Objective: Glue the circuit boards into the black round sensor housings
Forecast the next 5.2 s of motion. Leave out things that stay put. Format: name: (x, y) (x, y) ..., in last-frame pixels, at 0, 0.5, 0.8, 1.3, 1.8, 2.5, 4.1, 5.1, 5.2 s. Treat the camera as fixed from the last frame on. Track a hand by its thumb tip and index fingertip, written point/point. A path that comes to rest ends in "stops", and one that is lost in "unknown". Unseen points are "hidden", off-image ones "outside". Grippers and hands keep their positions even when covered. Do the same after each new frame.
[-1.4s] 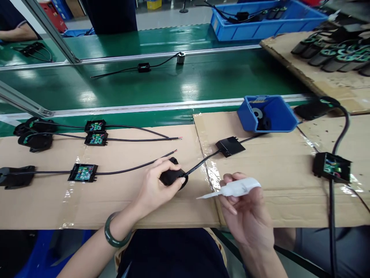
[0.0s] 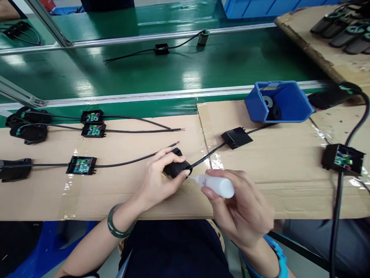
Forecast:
black round sensor housing with cable: (177, 165) (177, 165) (177, 165) (189, 177) (187, 173) (188, 174) (170, 164) (172, 163) (172, 162)
white glue bottle: (216, 185) (222, 185) (222, 189) (260, 179) (223, 187) (222, 185) (183, 94) stops
left hand: (188, 172)/(186, 162) (188, 171)/(186, 162) (188, 171)/(186, 162) (200, 197)/(191, 170) (202, 191)/(191, 168) (199, 191)/(191, 167) (172, 173)/(173, 150) (159, 159)/(159, 143) (159, 159)/(160, 142)
right hand: (204, 184)/(206, 174) (207, 182)/(209, 172) (210, 188)/(213, 177) (264, 184)/(258, 170) (212, 185)/(220, 171) (213, 184)/(218, 172) (266, 72)/(263, 76) (192, 162)/(193, 163) (193, 159)/(190, 165)

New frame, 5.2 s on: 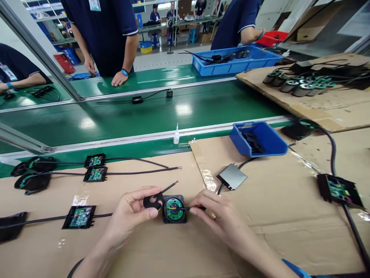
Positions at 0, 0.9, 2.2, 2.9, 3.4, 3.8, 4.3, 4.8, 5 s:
black round sensor housing with cable: (174, 209) (178, 207) (178, 204) (179, 209) (187, 229) (185, 226) (185, 228) (181, 228) (182, 231)
black ring-shaped cover disc: (153, 201) (175, 204) (175, 205) (178, 209) (187, 230) (185, 226) (185, 227) (181, 225) (183, 229)
left hand: (160, 210)/(160, 189) (177, 215)/(188, 202) (174, 213)/(183, 212) (182, 219)/(188, 211) (182, 221)/(183, 196) (182, 215)/(184, 200) (183, 213)/(189, 214) (177, 211)/(186, 201) (186, 234)/(188, 205)
right hand: (193, 206)/(191, 212) (192, 205)/(185, 212) (197, 206)/(191, 208) (194, 229)/(186, 205) (192, 230)/(181, 202) (187, 222)/(176, 205) (183, 233)/(172, 214) (185, 235)/(175, 218) (184, 243)/(174, 211)

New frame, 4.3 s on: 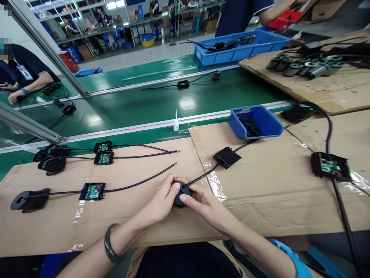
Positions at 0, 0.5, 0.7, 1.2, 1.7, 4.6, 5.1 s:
left hand: (179, 183)/(185, 185) (173, 180)/(183, 176) (181, 196)/(185, 178) (178, 180)/(185, 176) (180, 178)/(187, 184) (123, 196)/(133, 185) unknown
right hand: (178, 195)/(170, 185) (179, 196)/(173, 188) (178, 201)/(172, 182) (178, 193)/(172, 190) (177, 193)/(177, 198) unknown

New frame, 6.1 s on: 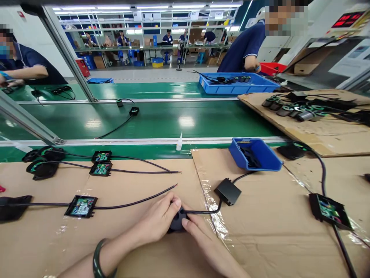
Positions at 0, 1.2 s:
left hand: (180, 199)/(181, 211) (178, 204)/(188, 201)

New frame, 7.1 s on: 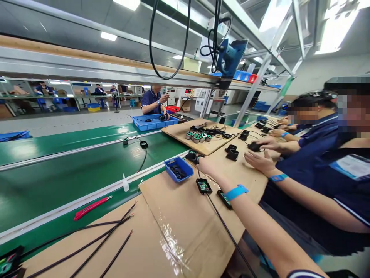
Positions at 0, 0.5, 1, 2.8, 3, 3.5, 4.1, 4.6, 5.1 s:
white glue bottle: (125, 184) (125, 184) (125, 184) (126, 187) (130, 225) (146, 262) (143, 254) (133, 269) (120, 277)
black round sensor housing with cable: (193, 157) (193, 157) (182, 152) outside outside outside outside outside outside
right hand: (192, 166)/(193, 162) (191, 155)/(193, 152) (182, 158)/(181, 147) (121, 189)/(122, 186) (129, 225)/(126, 214) (149, 262)/(149, 248) (148, 245)/(146, 245) (134, 277)/(135, 265) outside/(124, 272)

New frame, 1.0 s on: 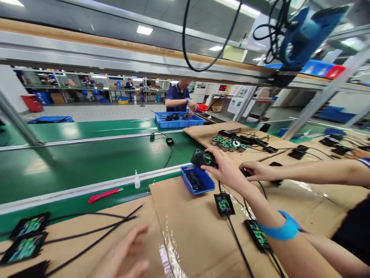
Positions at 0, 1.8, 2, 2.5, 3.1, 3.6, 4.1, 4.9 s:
white glue bottle: (137, 181) (136, 183) (131, 229) (141, 275) (140, 267) outside outside outside
black round sensor housing with cable: (203, 159) outside outside outside outside outside outside outside
right hand: (202, 166)/(203, 154) (131, 185)/(133, 181) (131, 228)/(130, 214) (144, 277)/(148, 258) (146, 259)/(145, 255) outside/(129, 276) outside outside

